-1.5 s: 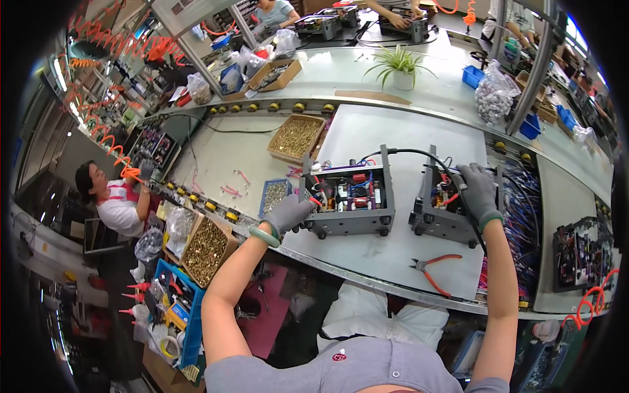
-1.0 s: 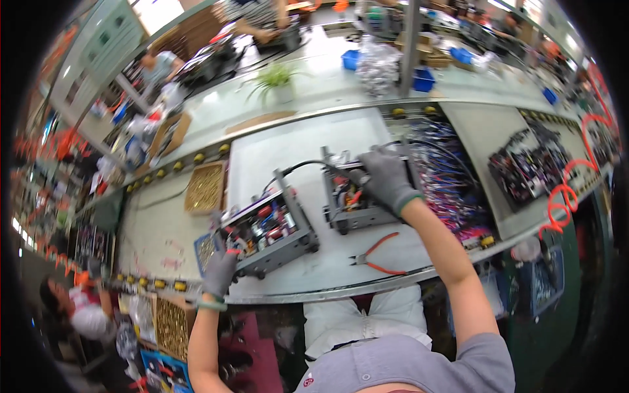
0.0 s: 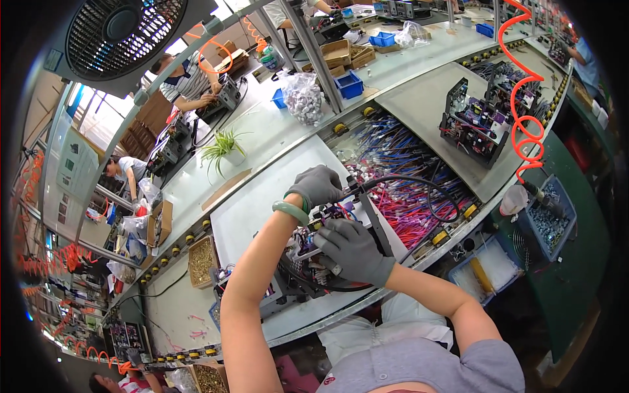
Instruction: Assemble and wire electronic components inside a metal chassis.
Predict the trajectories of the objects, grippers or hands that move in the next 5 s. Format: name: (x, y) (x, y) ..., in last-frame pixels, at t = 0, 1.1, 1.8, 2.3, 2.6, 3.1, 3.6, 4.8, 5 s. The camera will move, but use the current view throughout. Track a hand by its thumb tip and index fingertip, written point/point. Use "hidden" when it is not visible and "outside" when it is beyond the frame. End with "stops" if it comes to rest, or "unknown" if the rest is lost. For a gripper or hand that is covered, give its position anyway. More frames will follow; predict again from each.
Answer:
pneumatic screwdriver with orange coiled hose: (545, 201) (545, 201) (545, 201) hidden hidden hidden hidden (291, 316) (299, 285)
open gray metal chassis with electronics: (332, 241) (323, 218) stops
black power cable: (305, 279) (305, 279) (305, 279) (309, 225) (298, 156) (309, 149) (330, 143) stops
left hand: (340, 194)/(335, 191) (274, 189)/(266, 184) (266, 311)/(243, 310) (262, 325)/(239, 324) (254, 349)/(237, 348) (227, 374)/(215, 373) (216, 369)/(216, 367) (240, 347)/(242, 342) (280, 328)/(286, 322)
right hand: (324, 256)/(319, 236) (330, 162)/(334, 154) (327, 244)/(315, 235) (373, 270)/(367, 255) (382, 168)/(372, 160) (387, 155)/(379, 137) (530, 163)/(537, 154) (291, 237)/(298, 253) (297, 277)/(293, 261)

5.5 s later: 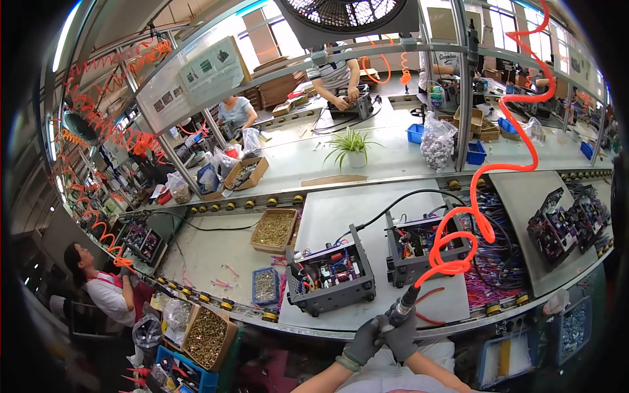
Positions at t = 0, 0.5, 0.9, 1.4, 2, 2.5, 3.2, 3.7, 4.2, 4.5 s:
pneumatic screwdriver with orange coiled hose: (400, 310) (440, 304) (446, 305) (436, 293) (443, 280) (444, 277) (440, 266) (413, 247) (348, 228) (338, 235)
small brass screw: hidden hidden (391, 314) (384, 320) (371, 314) (374, 315) (378, 303) hidden hidden hidden
left hand: (377, 321)/(383, 324) (371, 310)/(380, 317) (380, 308)/(387, 322) (368, 312)/(388, 321) (309, 261)/(300, 267) (320, 265)/(320, 268) (308, 286)/(309, 275) (312, 278)/(310, 277) stops
right hand: (379, 319)/(395, 305) (403, 316)/(416, 286) (421, 319)/(420, 281) (422, 312)/(409, 276) (443, 286)/(427, 260) (439, 283)/(424, 262) (433, 272)/(420, 252) (393, 258)/(387, 234) (324, 240)/(329, 224) (312, 252)/(314, 235)

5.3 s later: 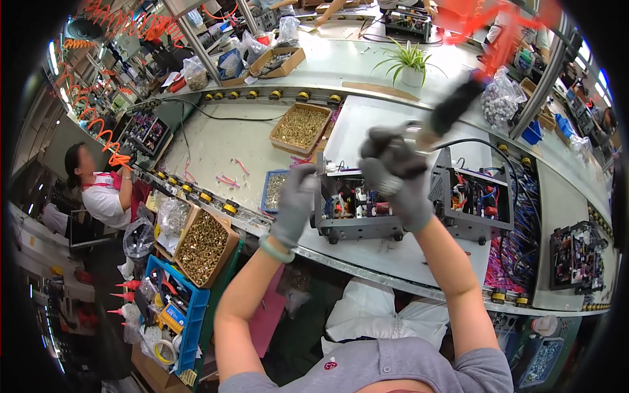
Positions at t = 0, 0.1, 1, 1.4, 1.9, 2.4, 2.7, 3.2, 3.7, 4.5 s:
pneumatic screwdriver with orange coiled hose: (413, 145) (468, 181) (478, 282) (488, 272) (500, 265) (490, 249) (470, 207) (407, 182) (396, 176) (527, 293)
small brass screw: hidden hidden (392, 266) (396, 261) (414, 261) (403, 254) hidden hidden hidden hidden
left hand: (316, 184)/(317, 177) (285, 207)/(289, 197) (380, 254)/(394, 263) (381, 252)/(394, 256) (346, 205)/(337, 207) (336, 215)/(333, 211) (344, 218)/(339, 215) (344, 218)/(342, 216) (348, 200)/(348, 196) (439, 268)/(442, 271)
right hand: (370, 167)/(377, 138) (403, 197)/(416, 164) (449, 289)/(458, 248) (480, 271)/(483, 236) (489, 265)/(491, 232) (478, 249)/(482, 219) (442, 206)/(445, 175) (359, 196)/(366, 173) (362, 196)/(371, 168) (515, 291)/(522, 265)

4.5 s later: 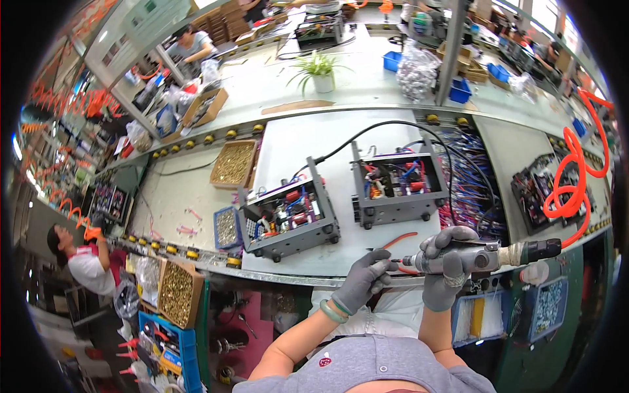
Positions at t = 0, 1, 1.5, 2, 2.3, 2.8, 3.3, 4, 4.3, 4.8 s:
pneumatic screwdriver with orange coiled hose: (472, 258) (493, 257) (508, 264) (489, 254) (482, 248) (481, 246) (472, 246) (450, 141) (432, 128) (395, 115)
small brass screw: (392, 260) (404, 251) (422, 256) (407, 262) (402, 262) (402, 262) (404, 263) hidden hidden hidden
left hand: (383, 256)/(390, 259) (390, 238)/(400, 243) (383, 167)/(382, 161) (399, 177)/(395, 175) (402, 193)/(397, 180) (383, 183)/(379, 167) (369, 192)/(360, 185) (378, 181)/(375, 177) (379, 182)/(376, 177) (303, 152)/(304, 145)
right hand: (452, 261)/(457, 231) (488, 250)/(488, 224) (502, 260)/(502, 233) (480, 246)/(479, 226) (476, 240)/(477, 221) (465, 239)/(467, 222) (456, 242)/(462, 225) (427, 130)/(435, 126) (402, 129)/(411, 121) (373, 132)/(379, 122)

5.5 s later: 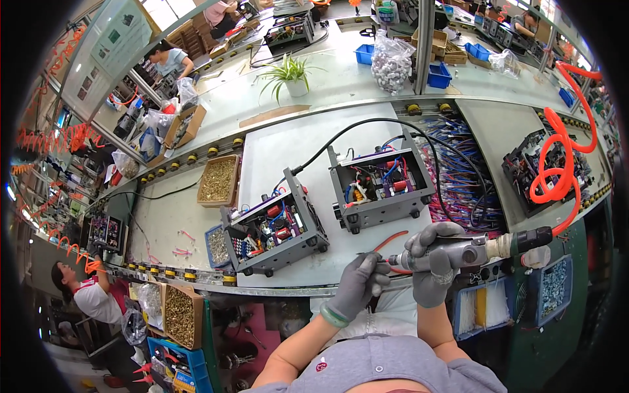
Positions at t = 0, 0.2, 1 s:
pneumatic screwdriver with orange coiled hose: (460, 253) (459, 253) (488, 245)
left hand: (369, 254)/(382, 256) (364, 252)/(377, 262) (346, 225)/(333, 207)
right hand: (453, 261)/(440, 226) (441, 254)/(442, 226) (481, 239)/(478, 213)

